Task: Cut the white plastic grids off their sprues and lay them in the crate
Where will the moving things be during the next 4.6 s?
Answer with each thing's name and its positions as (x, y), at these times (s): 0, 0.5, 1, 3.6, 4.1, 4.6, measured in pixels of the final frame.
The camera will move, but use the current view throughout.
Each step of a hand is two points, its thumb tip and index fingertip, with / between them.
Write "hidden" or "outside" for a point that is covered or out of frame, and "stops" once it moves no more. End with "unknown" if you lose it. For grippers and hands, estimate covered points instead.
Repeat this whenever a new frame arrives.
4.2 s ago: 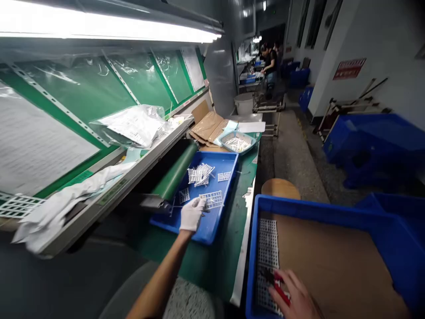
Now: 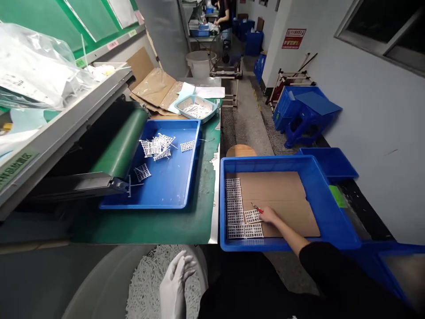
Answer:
red-handled cutters: (258, 210) (265, 215) (246, 217) outside outside outside
white plastic grid: (141, 172) (142, 172) (168, 179) hidden outside outside
left hand: (186, 257)/(185, 251) (158, 176)/(150, 174) (169, 186)/(167, 182) unknown
right hand: (259, 213)/(262, 214) (261, 219)/(264, 222) (239, 221)/(239, 214) outside outside outside

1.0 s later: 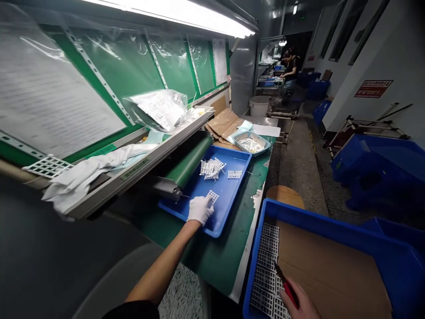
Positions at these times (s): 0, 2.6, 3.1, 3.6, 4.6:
red-handled cutters: (286, 285) outside outside outside (312, 259)
white plastic grid: (211, 198) hidden outside outside (292, 268)
right hand: (277, 287)/(275, 274) outside outside outside (301, 267)/(306, 269)

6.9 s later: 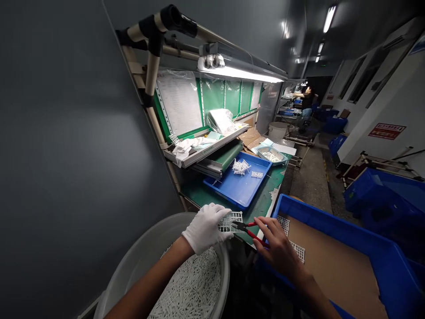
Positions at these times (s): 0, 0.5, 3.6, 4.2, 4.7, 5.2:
red-handled cutters: (248, 229) (227, 246) outside (243, 286) (319, 225) (306, 234)
white plastic grid: (230, 222) (210, 237) outside (226, 282) (304, 228) (298, 240)
left hand: (231, 235)/(231, 214) (209, 256)/(210, 231) outside (220, 261)/(222, 260) (267, 210)/(263, 208) (244, 172)/(241, 169)
right hand: (257, 238)/(253, 219) (234, 255)/(232, 236) outside (233, 287)/(237, 296) (315, 224)/(313, 231) (305, 235)/(304, 240)

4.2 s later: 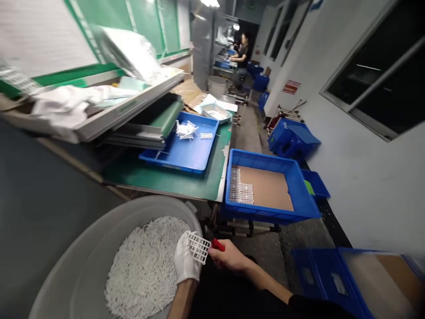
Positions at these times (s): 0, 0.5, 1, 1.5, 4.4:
red-handled cutters: (215, 242) (260, 168) (251, 178) (243, 179) (169, 295)
white plastic grid: (199, 247) (250, 175) (246, 184) stops
white plastic grid: hidden hidden (187, 128) (185, 127) outside
white plastic grid: hidden hidden hidden (185, 143) (193, 157)
left hand: (188, 235)/(189, 233) (223, 170)/(219, 170) (189, 139)/(185, 136) (184, 131)/(183, 135) outside/(143, 313)
right hand: (207, 249)/(212, 252) (257, 168)/(256, 174) (250, 179)/(250, 183) (241, 179)/(241, 179) (165, 297)/(186, 295)

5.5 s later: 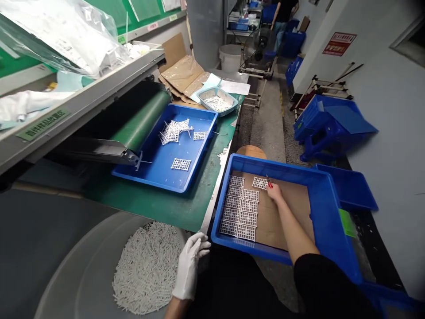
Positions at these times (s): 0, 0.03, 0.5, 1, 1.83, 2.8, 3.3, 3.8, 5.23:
red-handled cutters: (269, 183) (268, 182) (261, 186) (237, 207) (122, 303) outside outside (170, 287) (272, 225)
white plastic grid: (260, 183) (259, 183) (250, 188) stops
white plastic grid: (181, 164) (181, 164) (181, 164) (180, 164) (95, 308) outside outside (153, 280) (259, 239)
left hand: (200, 238)/(202, 235) (199, 239)/(200, 236) (176, 188)/(177, 188) (176, 160)/(176, 165) outside outside unknown
right hand: (263, 184)/(265, 185) (262, 183)/(265, 184) (259, 188)/(261, 192) (239, 214)/(238, 200) (127, 311)/(122, 278) outside outside (148, 305)/(163, 292) (267, 232)/(267, 235)

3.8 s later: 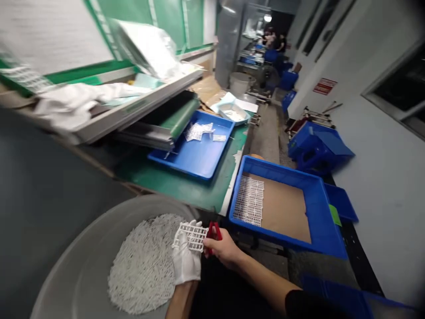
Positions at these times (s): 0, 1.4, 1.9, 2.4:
red-handled cutters: (213, 234) (278, 215) (261, 210) (235, 204)
white plastic grid: (192, 237) (269, 224) stops
white plastic grid: (219, 137) (219, 137) (217, 138) (198, 192)
left hand: (186, 229)/(192, 222) (215, 146)/(214, 146) (221, 136)/(217, 136) (199, 196)/(197, 183)
right hand: (202, 240)/(205, 241) (274, 220)/(274, 223) unknown

